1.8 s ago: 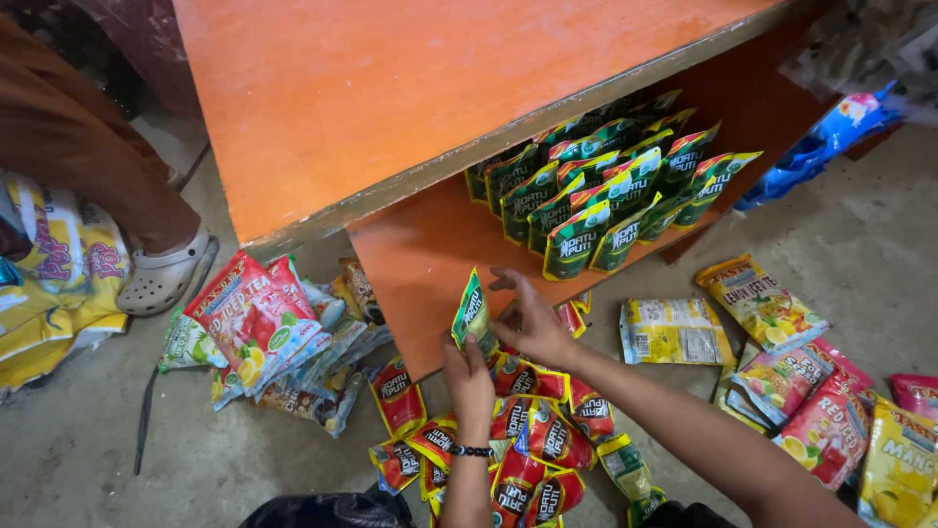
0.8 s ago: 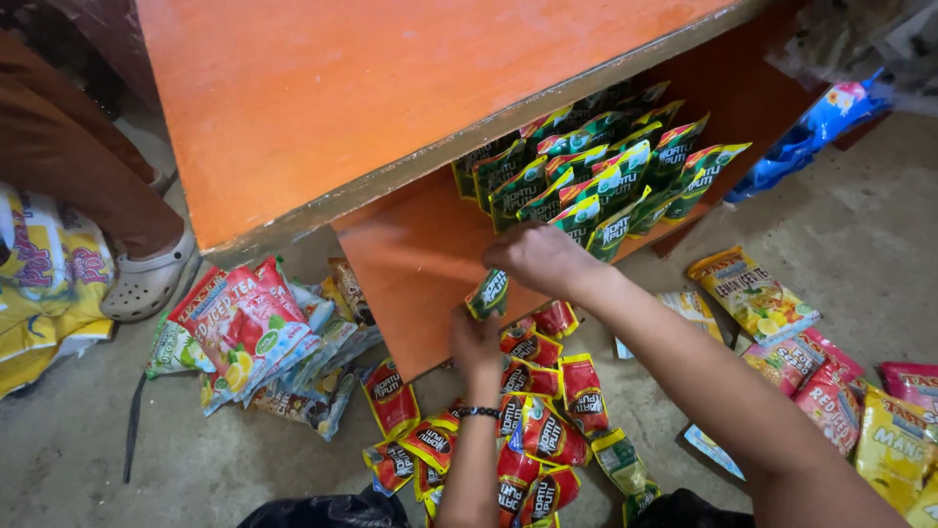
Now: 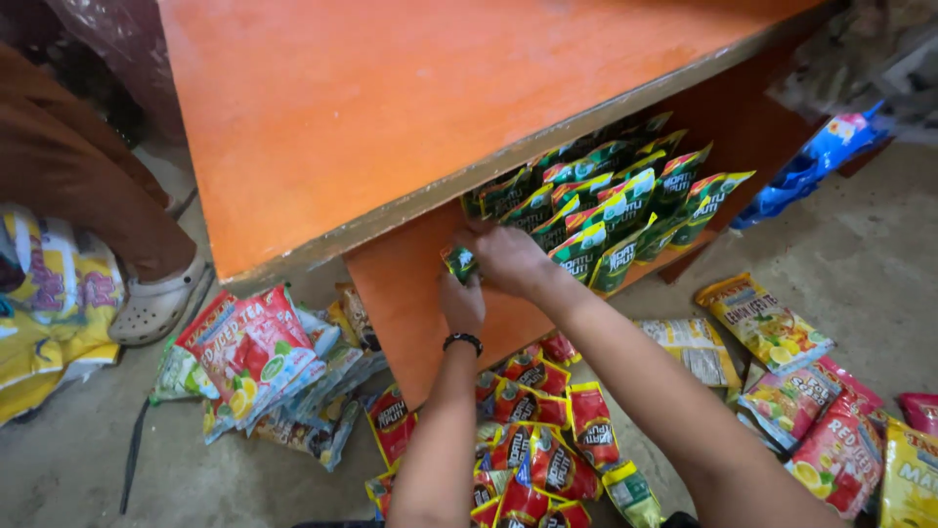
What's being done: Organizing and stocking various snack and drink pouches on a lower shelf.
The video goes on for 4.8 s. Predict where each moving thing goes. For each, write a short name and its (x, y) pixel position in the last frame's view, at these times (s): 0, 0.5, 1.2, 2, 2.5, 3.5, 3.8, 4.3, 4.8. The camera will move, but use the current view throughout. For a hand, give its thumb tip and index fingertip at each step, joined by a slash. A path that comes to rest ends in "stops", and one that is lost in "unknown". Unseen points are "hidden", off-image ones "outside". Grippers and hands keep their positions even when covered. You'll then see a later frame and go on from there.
green Datu Puti pouch: (460, 263) (464, 207) (470, 214) stops
green Datu Puti pouch: (633, 497) (633, 497) (633, 497) (633, 497) (633, 497) (638, 474) (586, 391) (582, 382) (585, 371)
left hand: (475, 271)/(461, 267) (465, 235)/(425, 222) (457, 229)/(455, 223) (476, 227)/(461, 211) (467, 240)/(444, 220) (601, 460)/(655, 490) (590, 416)/(605, 414) (593, 412)/(580, 386) (603, 414)/(598, 399)
right hand: (476, 265)/(458, 238) (461, 255)/(432, 228) (481, 266)/(455, 237) (542, 331)/(517, 315) (557, 371)/(543, 367) (624, 460)/(607, 453) (616, 441)/(603, 442) (594, 352)/(601, 349) (597, 341)/(594, 329)

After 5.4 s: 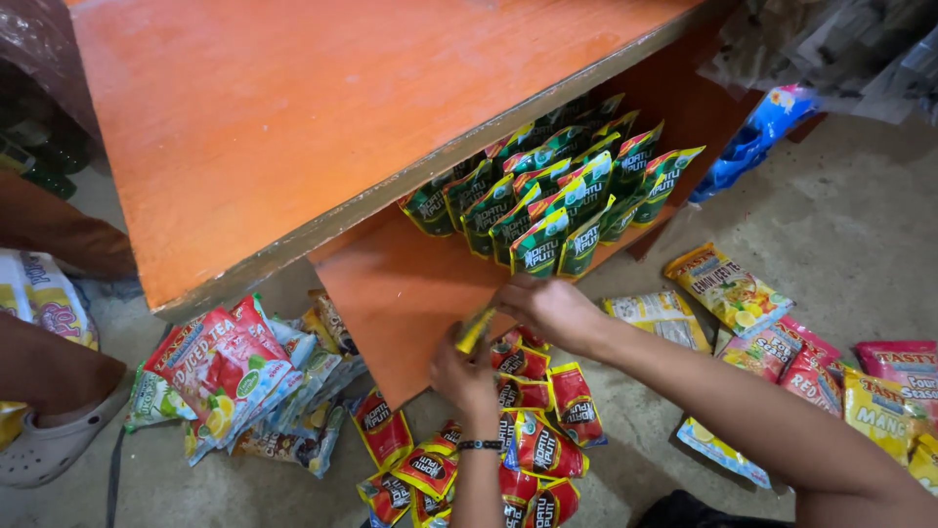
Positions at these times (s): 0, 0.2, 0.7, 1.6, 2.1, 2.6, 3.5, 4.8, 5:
green Datu Puti pouch: (475, 330) (467, 321) (461, 322) (448, 295) (433, 277) (431, 253) (448, 227) stops
left hand: (486, 336)/(459, 324) (476, 341)/(450, 328) (469, 337)/(448, 324) (464, 320)/(434, 307) (452, 295)/(429, 279) (428, 269)/(430, 269) (444, 249)/(444, 245) (469, 322)/(452, 304) (507, 391)/(497, 368)
right hand: (508, 311)/(500, 299) (499, 308)/(479, 289) (479, 307)/(461, 296) (460, 288)/(441, 275) (452, 286)/(425, 256) (443, 267)/(422, 220) (465, 229)/(439, 197) (526, 364)/(534, 349) (570, 424)/(569, 422)

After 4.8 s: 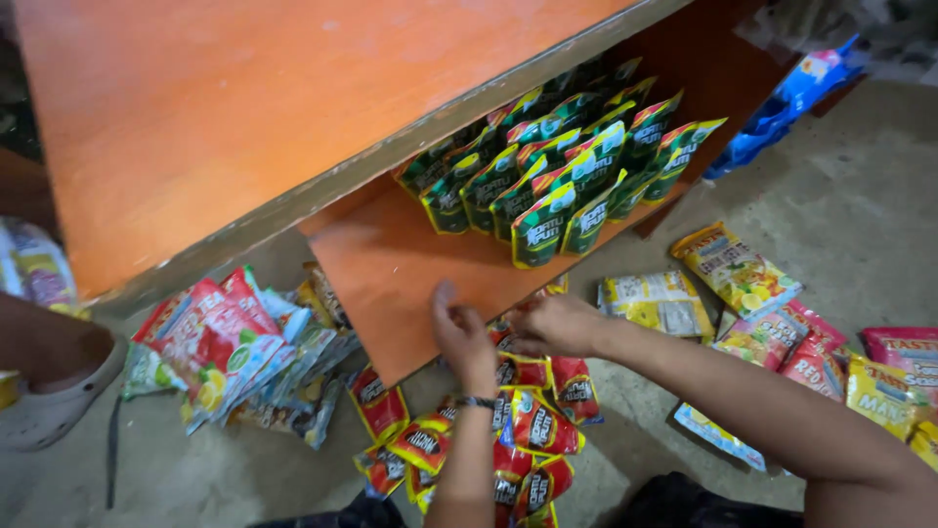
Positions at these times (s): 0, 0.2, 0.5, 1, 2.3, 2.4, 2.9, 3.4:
red Datu Puti pouch: (541, 485) (541, 485) (541, 485) (530, 418) (461, 339) (467, 350) (439, 303) (406, 269)
left hand: (463, 306)/(446, 286) (501, 376)/(491, 353) (516, 503)/(506, 474) (524, 407)/(513, 410) (454, 341)/(434, 319) (457, 344)/(434, 321) (440, 329)/(424, 314) (407, 292)/(394, 280)
right hand: (521, 350)/(530, 334) (564, 410)/(563, 407) (577, 451)/(557, 445) (541, 447)/(521, 429) (474, 337)/(453, 312) (471, 347)/(451, 318) (453, 319)/(453, 300) (418, 293)/(432, 263)

